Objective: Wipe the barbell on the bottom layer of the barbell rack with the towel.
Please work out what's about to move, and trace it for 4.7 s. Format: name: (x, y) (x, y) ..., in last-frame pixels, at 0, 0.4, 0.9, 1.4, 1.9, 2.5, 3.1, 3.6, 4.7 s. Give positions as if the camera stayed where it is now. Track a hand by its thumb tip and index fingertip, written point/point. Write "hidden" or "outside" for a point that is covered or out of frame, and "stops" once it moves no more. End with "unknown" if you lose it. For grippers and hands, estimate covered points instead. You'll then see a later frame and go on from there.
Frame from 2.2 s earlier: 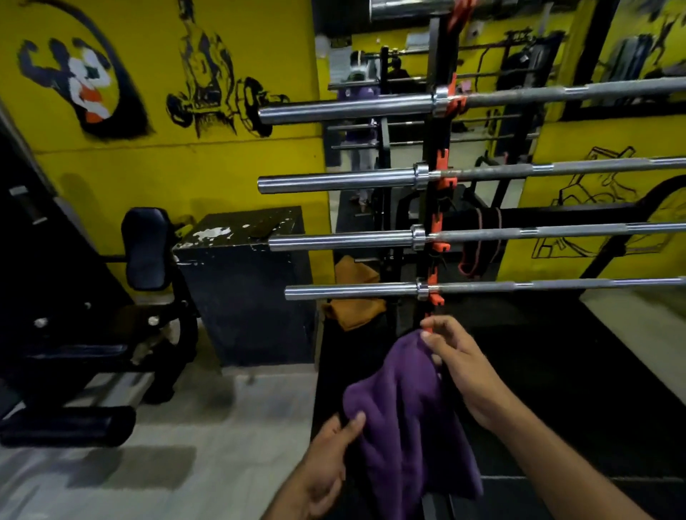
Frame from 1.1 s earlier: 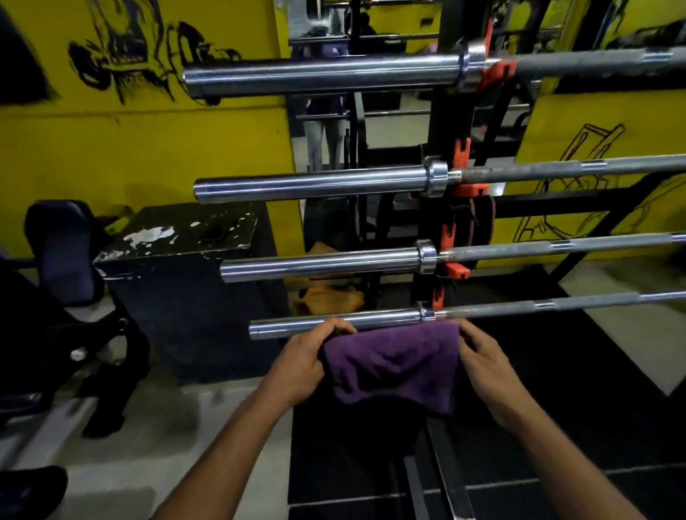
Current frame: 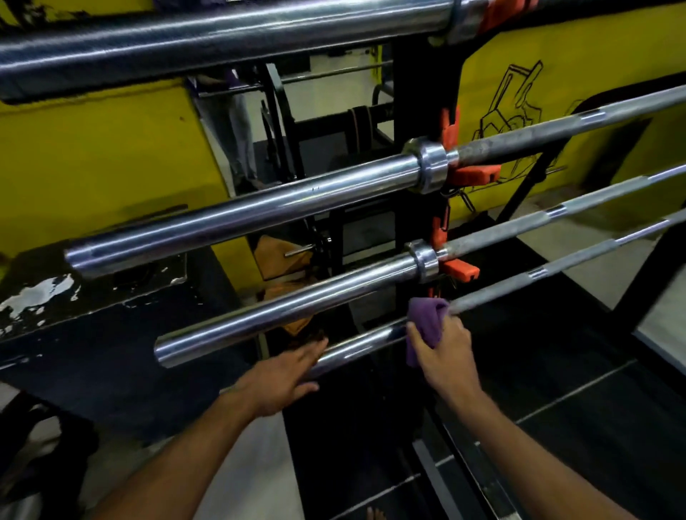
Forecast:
purple towel: (426, 322) (423, 313) (394, 318) (422, 366) (407, 347) (388, 329) (353, 352) (339, 350) (315, 354)
left hand: (318, 383)/(327, 337) (314, 377)/(325, 339) (314, 376)/(326, 336) (313, 379)/(325, 337) (312, 378)/(323, 336) (307, 379)/(320, 337) (266, 393)/(278, 354) (265, 393)/(276, 354) (243, 406)/(249, 374)
right hand: (409, 325)/(422, 323) (360, 314)/(369, 315) (388, 322)/(399, 310) (433, 368)/(436, 363) (431, 335)/(420, 329) (375, 343)/(390, 319) (356, 376)/(354, 336) (337, 368)/(344, 343) (295, 375)/(315, 346)

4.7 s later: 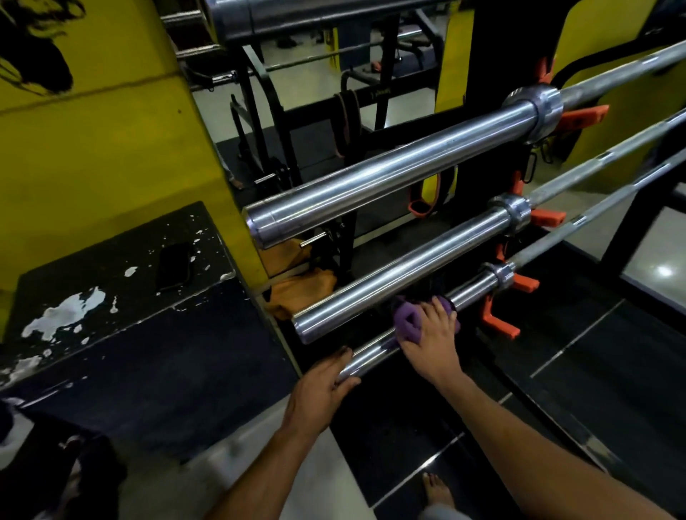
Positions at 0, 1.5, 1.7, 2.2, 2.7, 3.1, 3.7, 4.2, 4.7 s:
purple towel: (413, 319) (379, 342) (354, 360) (341, 365) (331, 388) (455, 373) (495, 304) (482, 311) (484, 309)
left hand: (357, 380)/(352, 350) (374, 296)/(385, 256) (367, 299)/(379, 261) (369, 297)/(382, 261) (370, 299)/(384, 259) (441, 271)/(458, 223) (471, 262)/(494, 205) stops
right hand: (399, 343)/(408, 313) (370, 368)/(376, 339) (339, 388)/(350, 347) (333, 393)/(342, 354) (335, 414)/(335, 363) (450, 364)/(446, 359) (509, 294)/(488, 285) (487, 298)/(472, 292) (491, 299)/(477, 292)

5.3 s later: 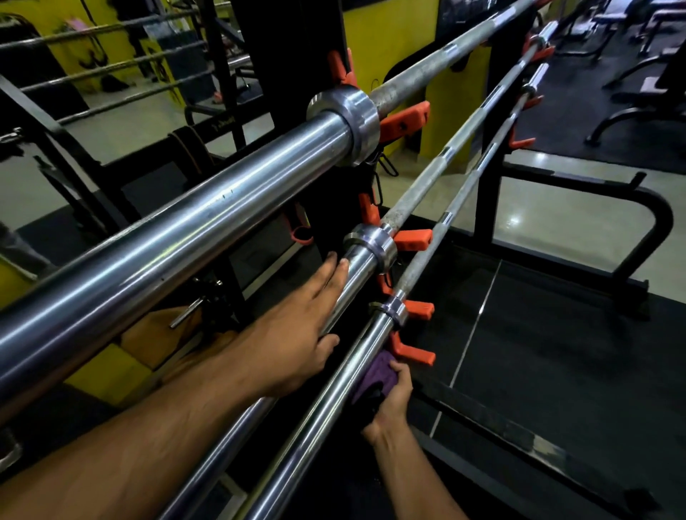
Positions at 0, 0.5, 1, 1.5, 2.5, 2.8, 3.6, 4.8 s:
purple towel: (375, 382) (381, 377) (364, 399) (366, 398) (342, 471) (320, 466) outside outside
left hand: (341, 335)/(346, 255) (311, 379)/(315, 299) (304, 374)/(309, 298) (305, 374)/(308, 299) (220, 497)/(230, 394) (219, 495)/(231, 395) (221, 485)/(232, 391) outside
right hand: (388, 355)/(362, 351) (407, 357)/(379, 360) (387, 368)/(365, 368) (380, 374)/(359, 376) (356, 450)/(336, 454) (328, 441)/(286, 449) outside outside

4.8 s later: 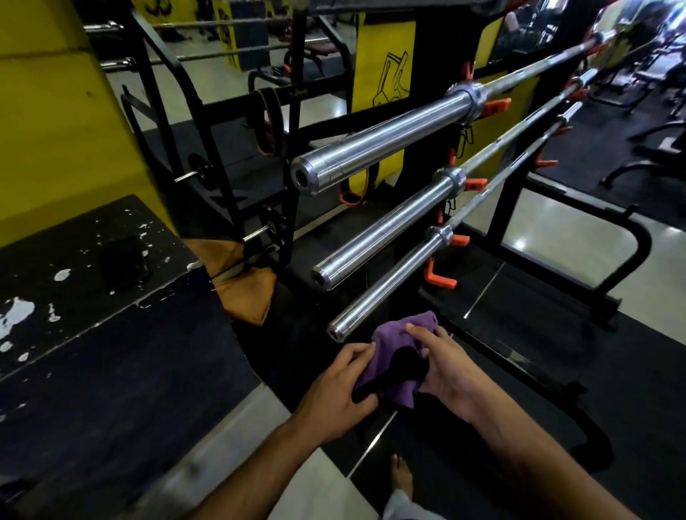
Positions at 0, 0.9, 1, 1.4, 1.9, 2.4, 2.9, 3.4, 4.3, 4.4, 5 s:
purple towel: (397, 356) (398, 358) (399, 359) (416, 365) (404, 367) (411, 335) (402, 349) (395, 359) (349, 339) (363, 326) (433, 254)
left hand: (374, 391)/(380, 347) (351, 330)/(362, 315) (353, 330)/(358, 307) (383, 336)/(386, 337) (379, 364)/(382, 346) (367, 318)/(381, 307) (354, 340)/(364, 337) (346, 335)/(366, 320) (366, 261)/(381, 228) (365, 262)/(382, 227) (408, 230)/(417, 197)
right hand: (404, 329)/(408, 319) (435, 333)/(422, 318) (433, 324)/(426, 320) (449, 326)/(428, 330) (446, 370)/(435, 323) (450, 318)/(440, 312) (440, 349)/(428, 332) (438, 345)/(423, 344) (366, 323)/(363, 323) (382, 307)/(378, 308) (450, 246)/(443, 244)

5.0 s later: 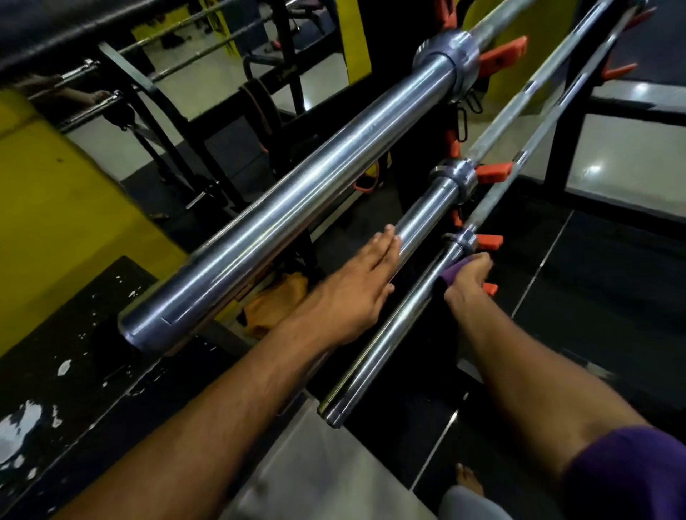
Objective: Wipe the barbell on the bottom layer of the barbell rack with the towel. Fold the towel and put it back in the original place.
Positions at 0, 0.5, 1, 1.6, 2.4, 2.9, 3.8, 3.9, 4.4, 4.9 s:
purple towel: (452, 273) (478, 323) outside outside hidden hidden hidden hidden hidden hidden
left hand: (391, 285)/(396, 234) (410, 308)/(423, 253) outside outside outside unknown
right hand: (474, 258)/(463, 260) (506, 295)/(493, 297) outside/(684, 505) outside unknown

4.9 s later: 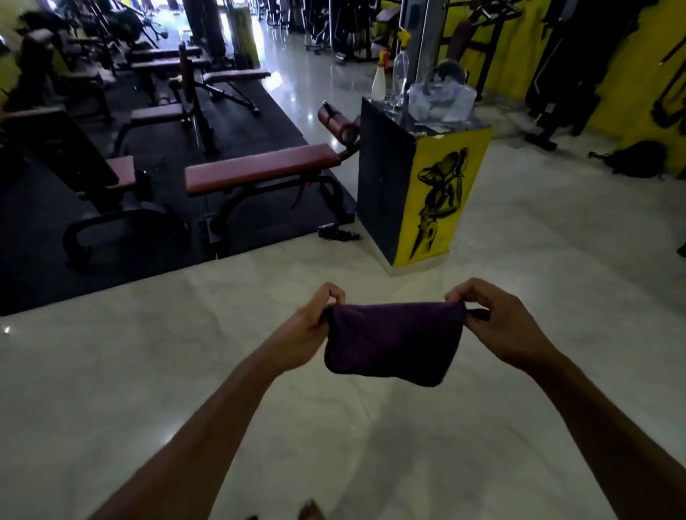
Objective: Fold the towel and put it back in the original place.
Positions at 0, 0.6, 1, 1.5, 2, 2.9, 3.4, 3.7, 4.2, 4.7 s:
purple towel: (393, 341) (407, 217) (405, 159) (408, 127) (438, 91) (451, 73) (452, 78) (445, 80) (439, 93) (438, 93)
left hand: (330, 317)/(343, 309) (389, 193)/(386, 198) (389, 143)/(391, 142) (401, 113)/(401, 116) (428, 75)/(431, 77) (439, 58)/(441, 52) (440, 65)/(440, 60) (433, 67)/(434, 59) (431, 78)/(426, 72) (433, 79)/(422, 74)
right hand: (454, 313)/(452, 307) (447, 197)/(438, 204) (442, 138)/(425, 149) (431, 117)/(431, 119) (458, 83)/(459, 83) (470, 67)/(469, 71) (468, 73)/(467, 77) (459, 75)/(460, 72) (451, 90)/(449, 89) (449, 87)/(448, 92)

